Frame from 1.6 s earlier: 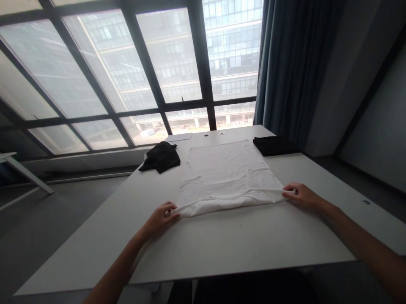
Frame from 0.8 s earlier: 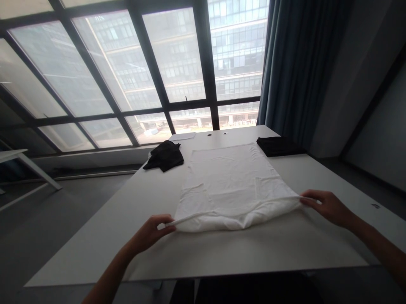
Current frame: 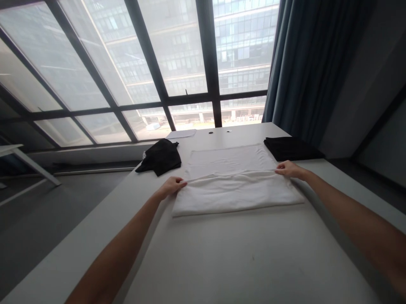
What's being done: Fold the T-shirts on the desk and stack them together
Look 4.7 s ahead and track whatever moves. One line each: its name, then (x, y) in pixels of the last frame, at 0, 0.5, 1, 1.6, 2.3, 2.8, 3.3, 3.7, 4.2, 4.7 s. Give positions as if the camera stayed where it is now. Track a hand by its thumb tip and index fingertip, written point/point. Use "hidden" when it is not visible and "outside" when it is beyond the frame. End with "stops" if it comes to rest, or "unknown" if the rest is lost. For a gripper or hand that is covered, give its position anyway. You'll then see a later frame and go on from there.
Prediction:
left hand: (189, 184)/(185, 187) (190, 180)/(185, 183) (191, 179)/(186, 181) (191, 178)/(186, 180) (233, 186)/(230, 178) (232, 185)/(230, 177) (205, 181)/(203, 175) (233, 191)/(232, 181) (233, 187)/(231, 180) (210, 181)/(207, 175)
right hand: (271, 172)/(278, 173) (272, 170)/(279, 173) (270, 169)/(276, 171) (269, 169)/(276, 170) (242, 177)/(244, 170) (267, 172)/(269, 166) (270, 173)/(270, 168) (242, 190)/(241, 180) (255, 179)/(253, 169) (268, 175)/(269, 169)

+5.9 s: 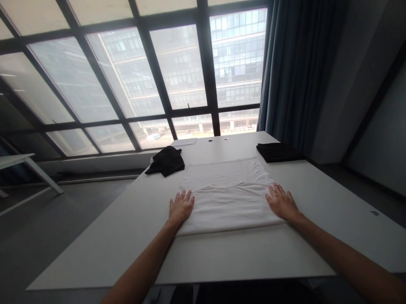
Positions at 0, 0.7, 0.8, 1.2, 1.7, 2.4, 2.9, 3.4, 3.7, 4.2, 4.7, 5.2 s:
white T-shirt: (228, 194) (227, 196) (227, 196) (227, 196) (227, 196) (227, 196) (228, 196) (228, 196) (228, 198) (226, 192) (225, 186) (225, 179)
left hand: (192, 198)/(189, 191) (204, 200)/(202, 192) (202, 200)/(199, 192) (199, 200)/(199, 192) (199, 210)/(200, 200) (178, 239)/(185, 220) (162, 238)/(173, 235) (163, 236)/(171, 231) (159, 236)/(165, 233) (166, 217)/(162, 215) (182, 191)/(178, 186) (190, 169)/(185, 168)
right hand: (267, 194)/(269, 186) (262, 192)/(261, 183) (263, 193)/(262, 185) (264, 192)/(263, 185) (261, 198)/(257, 189) (277, 215)/(269, 204) (290, 222)/(280, 216) (296, 219)/(290, 218) (299, 219)/(293, 216) (293, 195)/(291, 191) (271, 175)/(271, 172) (257, 158)/(258, 157)

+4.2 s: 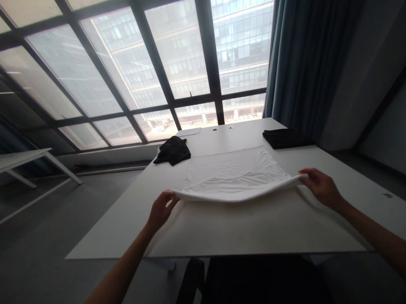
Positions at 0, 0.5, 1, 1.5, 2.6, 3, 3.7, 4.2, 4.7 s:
white T-shirt: (233, 177) (232, 171) (231, 165) (232, 168) (230, 163) stops
left hand: (178, 199)/(174, 198) (191, 176)/(186, 172) (197, 157)/(192, 155) unknown
right hand: (300, 178)/(299, 174) (278, 160)/(278, 157) (264, 144)/(264, 143) (260, 144)/(261, 143) (238, 153)/(238, 150) (232, 163)/(232, 157) (248, 154)/(249, 150) (276, 156)/(277, 156) (277, 165)/(278, 165)

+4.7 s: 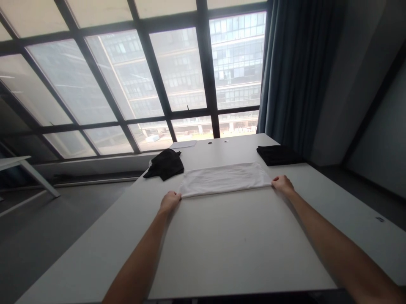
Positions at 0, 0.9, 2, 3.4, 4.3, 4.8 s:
left hand: (181, 195)/(178, 200) (209, 192)/(207, 186) (220, 203)/(220, 193) (231, 180)/(229, 174) (200, 181)/(198, 176) (208, 178)/(206, 173)
right hand: (272, 183)/(274, 183) (250, 184)/(250, 178) (251, 188)/(249, 180) (238, 177)/(238, 171) (252, 175)/(252, 170) (252, 173)/(251, 166)

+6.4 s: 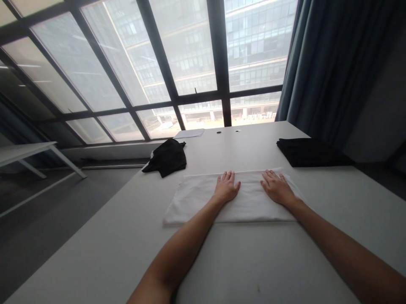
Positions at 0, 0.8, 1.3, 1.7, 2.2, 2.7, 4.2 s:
white T-shirt: (235, 197) (235, 197) (235, 197) (235, 197) (235, 197) (236, 196) (224, 197)
right hand: (262, 181)/(262, 174) (265, 180)/(264, 172) (250, 191)/(247, 179) (253, 188)/(252, 176) (266, 180)/(268, 171) (288, 177)/(291, 178) (266, 174)/(261, 172)

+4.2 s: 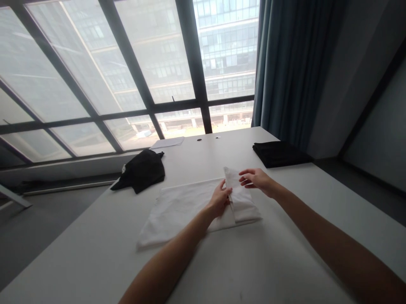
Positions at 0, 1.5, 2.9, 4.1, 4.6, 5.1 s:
white T-shirt: (202, 208) (179, 215) (175, 214) stops
left hand: (235, 187)/(228, 178) (164, 205)/(166, 193) (160, 207)/(160, 195) (193, 193)/(192, 183) (193, 193)/(191, 184) (174, 190)/(172, 185)
right hand: (243, 178)/(239, 177) (220, 229)/(206, 213) (212, 232)/(197, 224) (209, 233)/(196, 224) (195, 193)/(196, 182) (198, 193)/(202, 182)

